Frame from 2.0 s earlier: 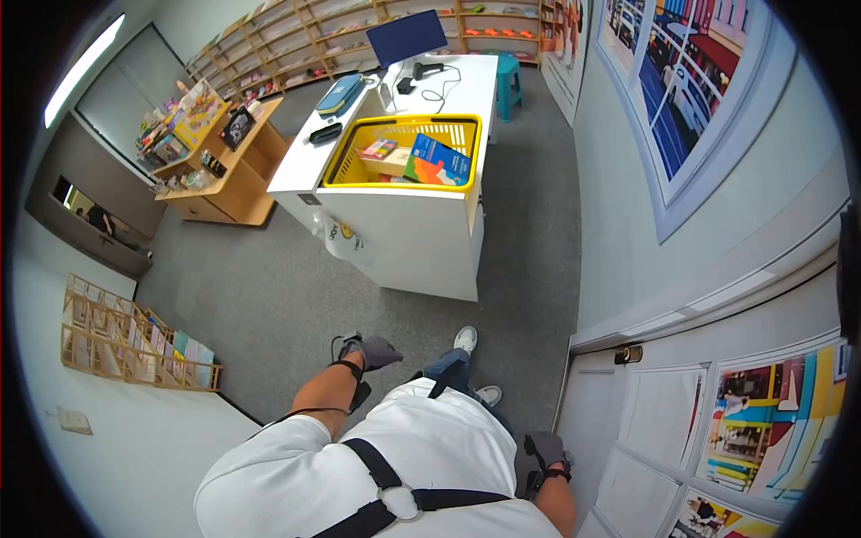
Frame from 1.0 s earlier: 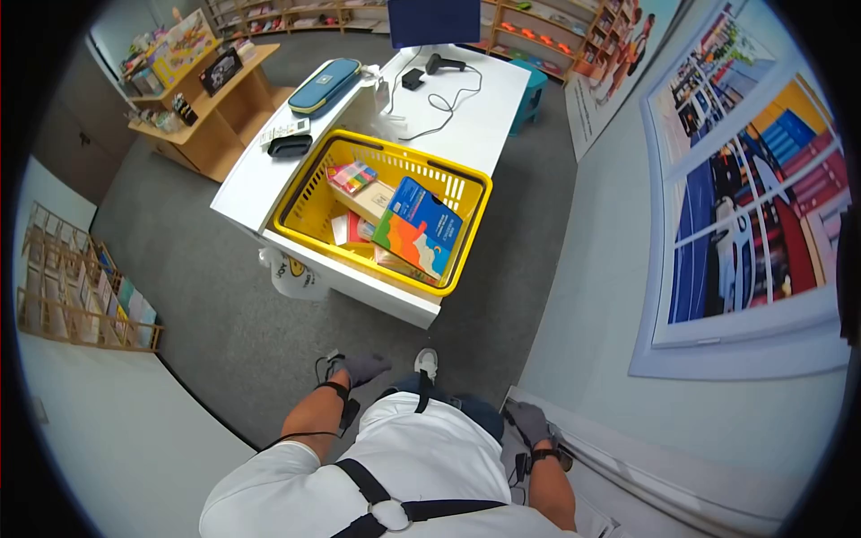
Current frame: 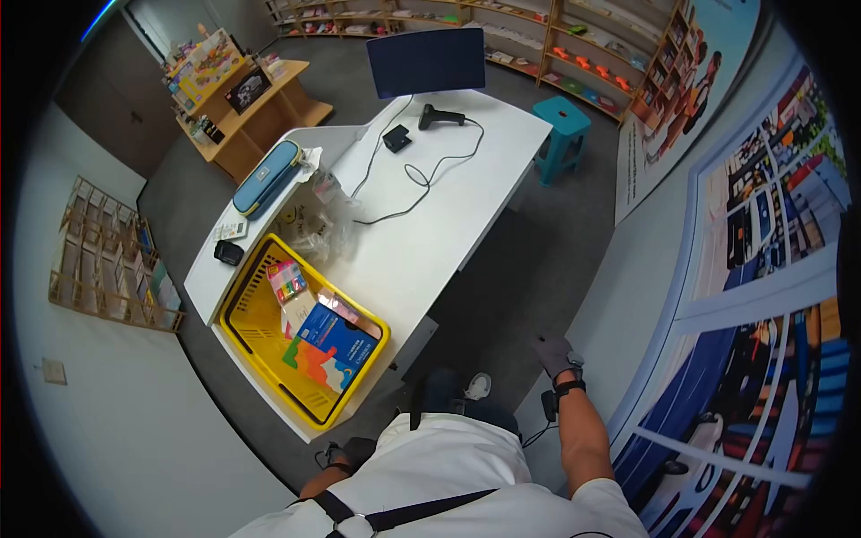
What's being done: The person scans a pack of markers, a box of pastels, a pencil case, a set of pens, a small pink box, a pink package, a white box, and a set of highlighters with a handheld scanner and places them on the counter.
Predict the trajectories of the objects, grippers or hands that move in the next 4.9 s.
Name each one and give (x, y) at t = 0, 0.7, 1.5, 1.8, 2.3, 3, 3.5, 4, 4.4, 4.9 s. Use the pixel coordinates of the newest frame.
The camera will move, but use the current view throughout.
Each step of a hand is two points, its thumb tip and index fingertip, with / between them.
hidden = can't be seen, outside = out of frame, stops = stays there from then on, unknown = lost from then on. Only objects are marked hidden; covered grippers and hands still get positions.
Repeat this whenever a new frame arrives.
multicolored marker pack with pink header: (287, 280) (287, 280) (287, 280) (287, 280) (287, 280) (287, 280) (287, 280) (287, 280) (283, 269) (246, 264)
left hand: (381, 453)/(379, 448) (431, 452)/(422, 441) (447, 279)/(453, 295) (429, 208)/(426, 223) (422, 200)/(412, 205) (311, 192)/(306, 208) (316, 292)/(279, 296) (297, 273)/(274, 261) (291, 267)/(278, 263) (252, 265)/(248, 269)
right hand: (532, 339)/(537, 341) (525, 210)/(533, 208) (449, 157)/(447, 158) (447, 155)/(442, 155) (456, 158)/(447, 148) (458, 165)/(447, 159) stops

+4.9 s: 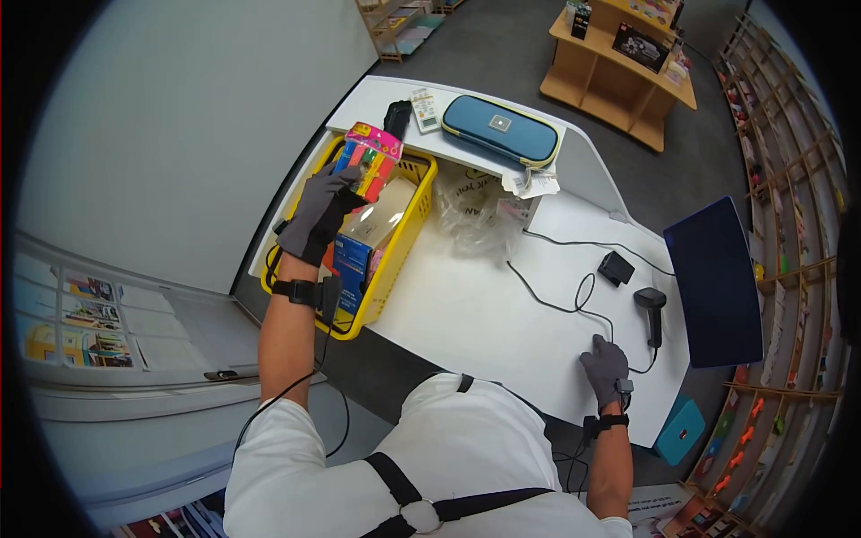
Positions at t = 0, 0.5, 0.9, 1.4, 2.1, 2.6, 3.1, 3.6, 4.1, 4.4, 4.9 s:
multicolored marker pack with pink header: (367, 161) (522, 227) (549, 271) (534, 280) (533, 278) (543, 276) (541, 276) (547, 275) (553, 284) (548, 283) (527, 266)
black handheld barcode scanner: (651, 312) (651, 312) (651, 312) (651, 307) (636, 319) (658, 329) (656, 337) (635, 330) (603, 317) (596, 311) (575, 319)
left hand: (362, 175)/(364, 167) (494, 224)/(506, 222) (525, 275)/(533, 274) (515, 296)/(520, 284) (520, 297)/(524, 280) (519, 277)/(533, 264) (518, 279)/(531, 265) (525, 279)/(538, 267) (538, 295)/(538, 268) (528, 264)/(553, 265) (502, 246)/(544, 249)
right hand: (587, 355)/(598, 337) (589, 354)/(601, 338) (599, 356)/(608, 342) (646, 325)/(665, 313) (619, 334)/(616, 317) (661, 341)/(637, 320) (663, 352)/(641, 357) (633, 340)/(604, 311) (595, 332)/(579, 295) (583, 330)/(574, 296) (555, 349)/(556, 317)

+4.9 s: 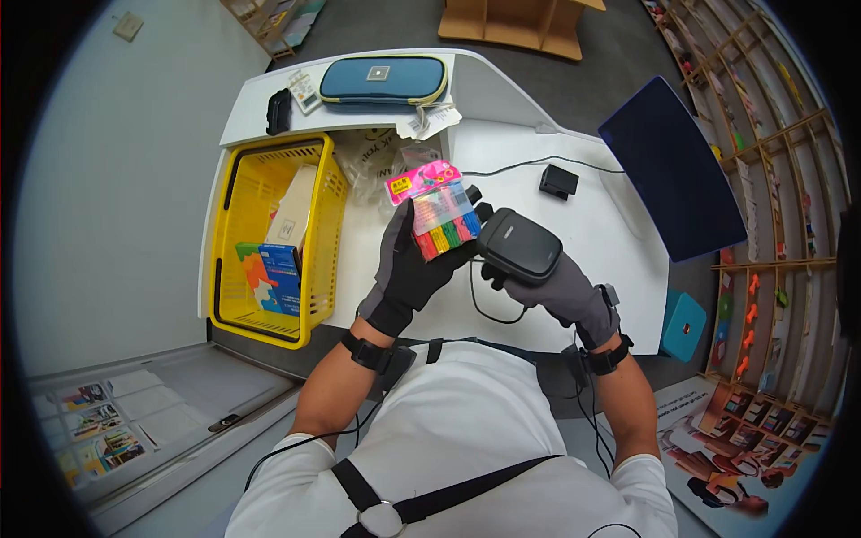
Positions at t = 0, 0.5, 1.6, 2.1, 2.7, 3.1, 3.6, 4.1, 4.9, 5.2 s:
multicolored marker pack with pink header: (436, 210) (419, 204) (414, 206) (429, 222) (437, 226) (444, 229) (475, 270) (524, 260) (598, 277) (598, 277)
black handheld barcode scanner: (518, 249) (533, 251) (531, 247) (541, 235) (539, 238) stops
left hand: (406, 198)/(458, 184) (438, 238)/(431, 213) (428, 239)/(426, 223) (416, 216)/(440, 207) (450, 259)/(448, 236) (455, 249)/(459, 229) (496, 251)/(506, 247) (441, 219)/(459, 216) (280, 254)/(284, 237) (276, 254)/(279, 239)
right hand: (505, 289)/(496, 254) (514, 287)/(512, 260) (508, 278)/(510, 265) (530, 259)/(538, 253) (534, 256)/(535, 250) (546, 244)/(561, 223) (509, 258)/(506, 241) (582, 226)/(575, 232) (595, 255)/(614, 237) (559, 282)/(561, 266)

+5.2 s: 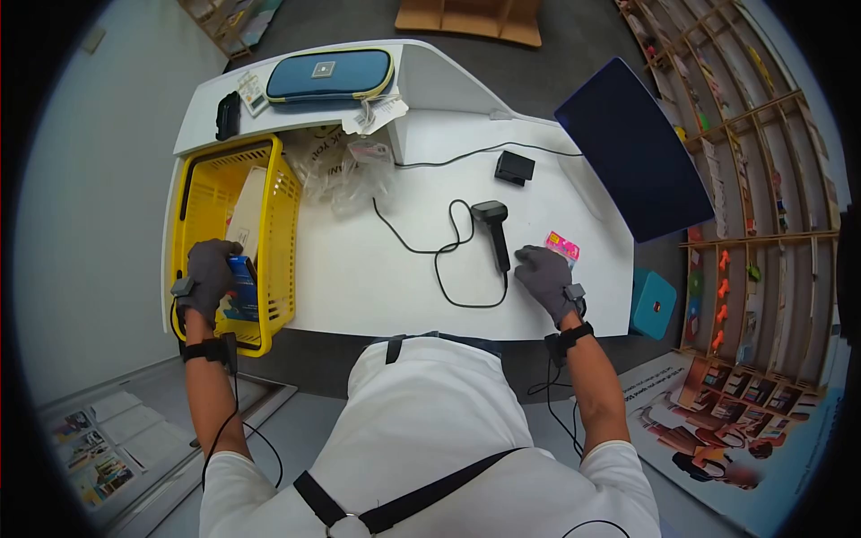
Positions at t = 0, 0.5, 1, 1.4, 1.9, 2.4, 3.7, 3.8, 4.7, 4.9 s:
blue box of oil pastels: (238, 286) (230, 283) (214, 233) (359, 215) (408, 227) (424, 235) (329, 235) (334, 230) (396, 206) (395, 212)
black handheld barcode scanner: (494, 229) (494, 229) (493, 228) (541, 217) (550, 227) (534, 238) (503, 254) (501, 258) (515, 251) (515, 256)
left hand: (233, 262)/(235, 247) (203, 262)/(206, 253) (169, 222)/(171, 203) (297, 233)/(303, 220) (357, 220)/(366, 214) (370, 221)/(383, 211) (356, 235)/(379, 255) (349, 231)/(376, 243) (366, 239)/(363, 218) (360, 243)/(366, 214)
right hand: (520, 270)/(521, 253) (512, 251)/(522, 235) (488, 245)/(492, 236) (525, 235)/(512, 222) (547, 238)/(515, 226) (529, 250)/(503, 231) (492, 289)/(476, 267) (491, 292)/(475, 269) (495, 280)/(482, 248) (495, 287)/(478, 252)

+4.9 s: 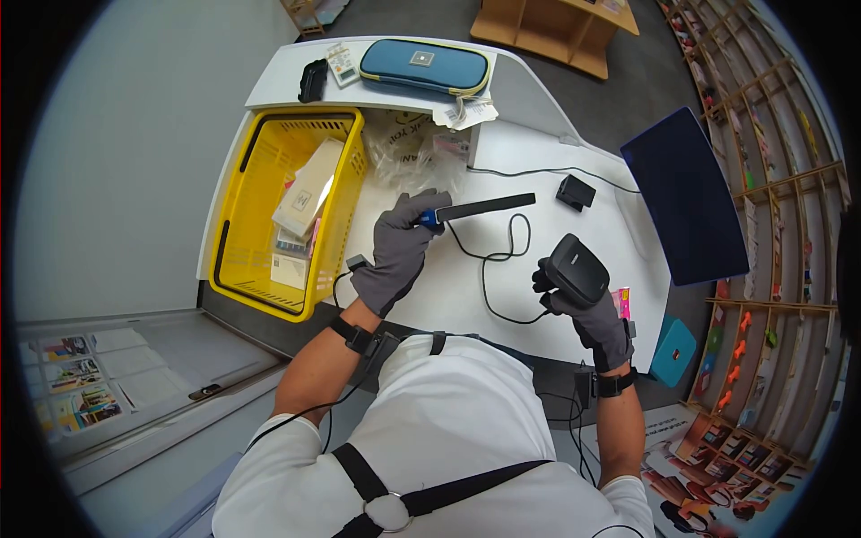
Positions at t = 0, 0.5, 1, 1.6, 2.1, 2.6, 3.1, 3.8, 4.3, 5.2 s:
blue box of oil pastels: (475, 208) (456, 242) (469, 210) (460, 195) (465, 198) (448, 182) (433, 172) (427, 169) (434, 160) (433, 158)
black handheld barcode scanner: (576, 273) (572, 272) (578, 268) (581, 266) (563, 268) (530, 276) (534, 276) (521, 273) (493, 267) (499, 257)
left hand: (430, 232)/(445, 205) (429, 222)/(437, 226) (433, 232)/(447, 229) (424, 230)/(444, 227) (430, 230)/(449, 226) (426, 232)/(449, 226) (420, 228)/(443, 214) (419, 226)/(444, 211) (444, 228)/(462, 207) (422, 216)/(450, 200)
right hand: (553, 298)/(543, 263) (549, 300)/(543, 267) (555, 294)/(545, 260) (560, 285)/(551, 257) (548, 291)/(540, 270) (514, 306)/(510, 292) (515, 302)/(513, 291) (505, 303)/(503, 291) (473, 293)/(473, 289) (477, 283)/(480, 284)

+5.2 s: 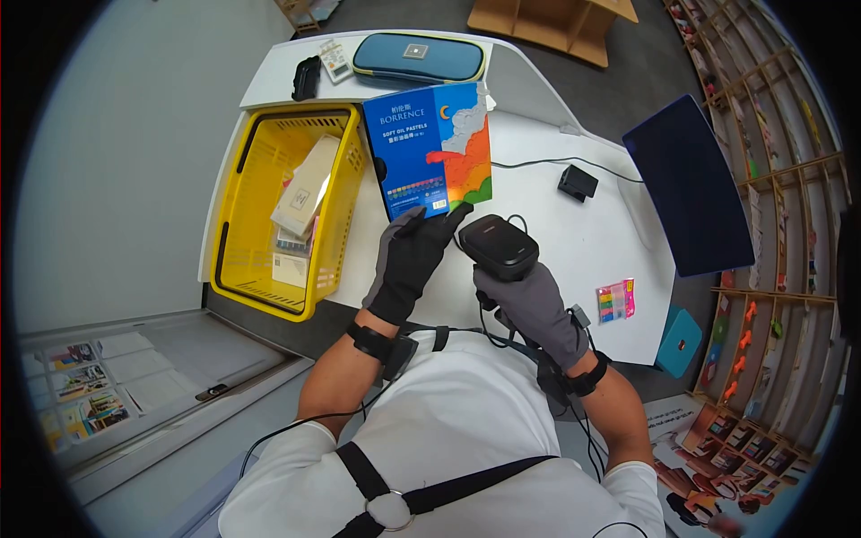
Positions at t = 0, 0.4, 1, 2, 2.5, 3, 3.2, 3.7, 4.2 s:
blue box of oil pastels: (429, 151) (427, 150) (435, 159) (458, 177) (466, 184) (534, 212) (563, 240) (568, 247) (554, 232)
black handheld barcode scanner: (499, 250) (497, 253) (560, 236) (473, 202) stops
left hand: (420, 211)/(449, 193) (417, 210)/(439, 188) (408, 208)/(432, 188) (411, 211)/(431, 206) (420, 199)/(437, 201) (363, 173)/(377, 175) (357, 167)/(371, 169) (315, 127)/(328, 129) (280, 157)/(272, 139)
right hand: (476, 278)/(481, 279) (475, 283)/(481, 281) (546, 232)/(538, 236) (535, 242)/(547, 236) (492, 208)/(491, 206) (535, 236)/(534, 232) (576, 256)/(566, 248) (575, 273)/(568, 284) (489, 216)/(510, 211)

